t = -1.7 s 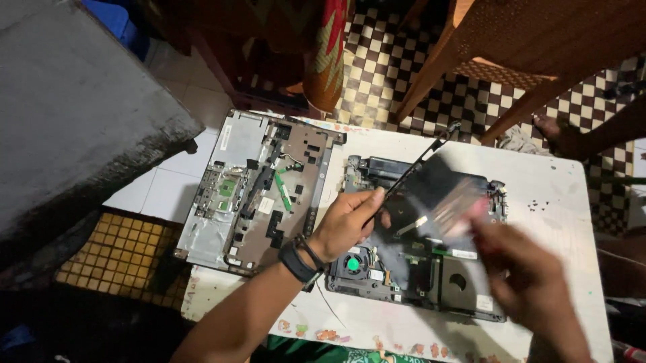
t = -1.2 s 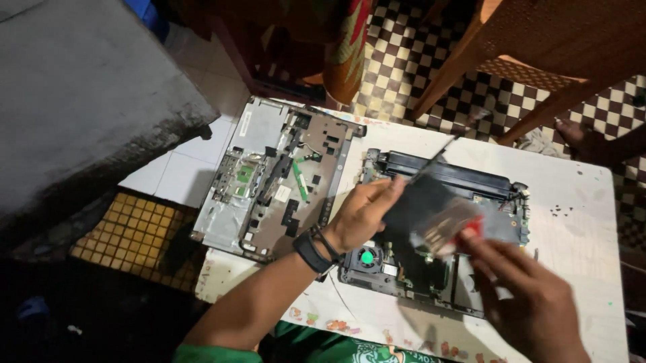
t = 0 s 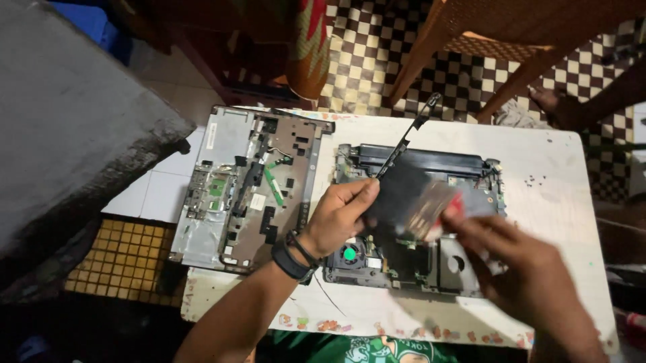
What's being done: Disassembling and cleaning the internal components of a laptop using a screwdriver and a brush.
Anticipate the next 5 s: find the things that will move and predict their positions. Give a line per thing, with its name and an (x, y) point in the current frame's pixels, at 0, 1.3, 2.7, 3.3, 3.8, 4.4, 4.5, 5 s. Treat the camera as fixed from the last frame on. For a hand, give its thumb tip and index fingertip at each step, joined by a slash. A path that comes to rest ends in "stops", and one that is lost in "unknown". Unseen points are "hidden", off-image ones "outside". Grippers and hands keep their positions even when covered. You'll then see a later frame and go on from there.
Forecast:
red-handled paintbrush: (429, 210) (477, 198) (474, 231) (481, 230) (573, 209) (564, 218) stops
thin black laptop trim strip: (396, 153) (405, 201) (221, 162) (229, 180) (237, 181) (255, 192) stops
laptop base with motherboard: (414, 247) (414, 247) (414, 247) (414, 247) (414, 247) (414, 247) (414, 247) (421, 225)
left hand: (376, 187)/(373, 211) (396, 212)/(395, 190) (219, 190)/(209, 177) (224, 204)/(219, 188) (224, 208)/(216, 189) (396, 198)/(391, 150) (405, 189)/(398, 143) (407, 181)/(391, 148)
right hand: (467, 256)/(448, 216) (486, 249)/(478, 217) (482, 256)/(487, 220) (487, 256)/(493, 220) (548, 247)/(568, 210) (548, 255)/(555, 223) (545, 254)/(554, 225) (535, 250)/(545, 223)

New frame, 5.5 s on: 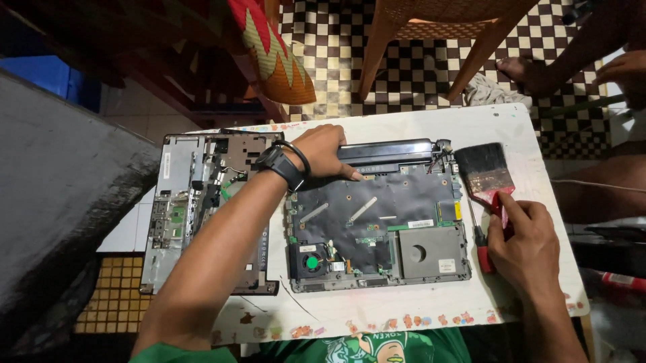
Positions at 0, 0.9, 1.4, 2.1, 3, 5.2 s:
red-handled paintbrush: (491, 183) (501, 201) (498, 205) (504, 174) (504, 174) (524, 182)
laptop base with motherboard: (376, 218) (389, 215) (397, 219) (420, 236) (466, 298) hidden
black laptop battery: (378, 153) (400, 156) (403, 156) (431, 196) (463, 289) hidden
left hand: (362, 180)/(334, 153) (372, 188)/(343, 150) (374, 187)/(348, 149) (393, 221)/(358, 203) (406, 326)/(374, 282) unknown
right hand: (496, 220)/(501, 191) (492, 220)/(497, 192) (496, 219)/(501, 194) (530, 216)/(543, 186) (542, 299)/(562, 260) (541, 225)/(543, 220)

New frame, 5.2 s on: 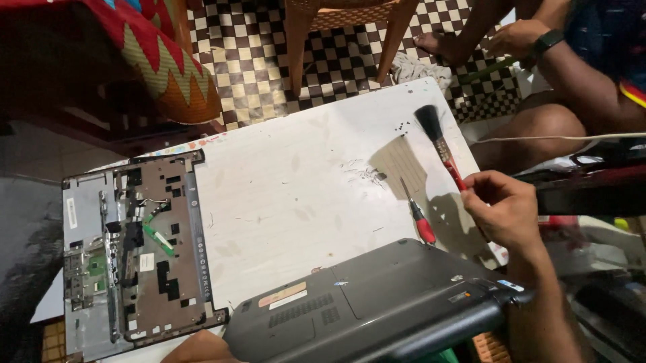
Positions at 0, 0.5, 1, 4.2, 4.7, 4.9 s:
red-handled paintbrush: (444, 154) (464, 171) (450, 188) hidden (436, 178) (436, 178)
laptop base with motherboard: hidden (369, 298) (372, 298) (281, 312) (267, 318) (270, 318)
black laptop battery: hidden (424, 336) (393, 332) outside outside (282, 362)
right hand: (464, 191)/(464, 186) (490, 212)/(483, 216) (462, 231)/(479, 227) unknown

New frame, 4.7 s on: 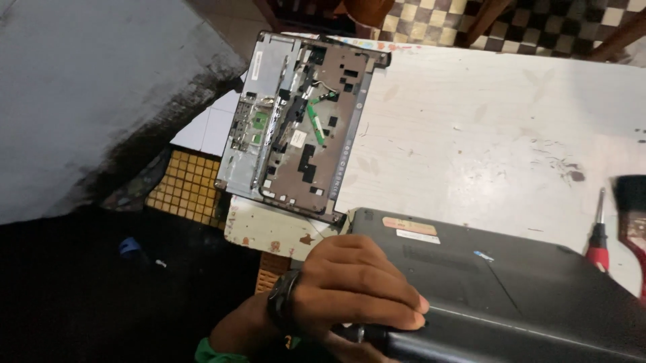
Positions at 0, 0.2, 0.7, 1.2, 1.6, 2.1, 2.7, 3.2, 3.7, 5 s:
laptop base with motherboard: (490, 287) (500, 290) (539, 290) (570, 279) (588, 279) (581, 279) (576, 269) (535, 266) (584, 283) (576, 264)
black laptop battery: (485, 345) (504, 346) (552, 327) (571, 318) (594, 324) (589, 331) (581, 298) (546, 275) outside outside
left hand: (395, 358)/(420, 321) (404, 352)/(423, 312) (447, 359)/(445, 274) (441, 323)/(437, 256) (464, 331)/(445, 257) (432, 325)/(433, 266) (432, 315)/(450, 247) (458, 305)/(460, 232) (473, 290)/(466, 231) (441, 259)/(442, 222)

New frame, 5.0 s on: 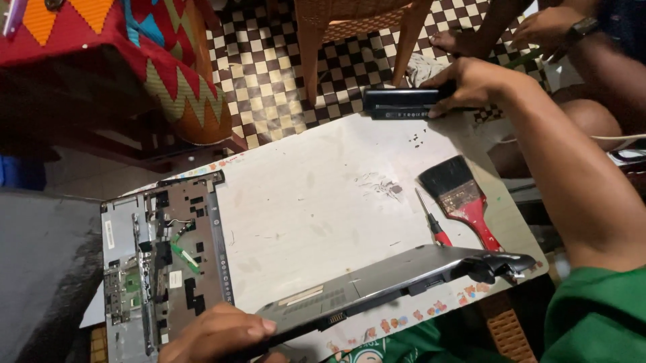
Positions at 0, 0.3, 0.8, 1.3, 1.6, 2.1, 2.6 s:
black laptop battery: (409, 102) (406, 104) (405, 109) (401, 112) (399, 113) (394, 111) (394, 107)
left hand: (292, 342)/(266, 318) (288, 344)/(266, 320) (288, 350)/(266, 327) (278, 357)/(267, 331) outside/(260, 329) (285, 357)/(261, 327) (289, 356)/(265, 327)
right hand: (434, 115)/(422, 89) (437, 104)/(416, 87) (435, 105)/(414, 88) (423, 121)/(401, 90) (421, 123)/(405, 109) (406, 110)/(402, 97) (402, 93)/(402, 91)

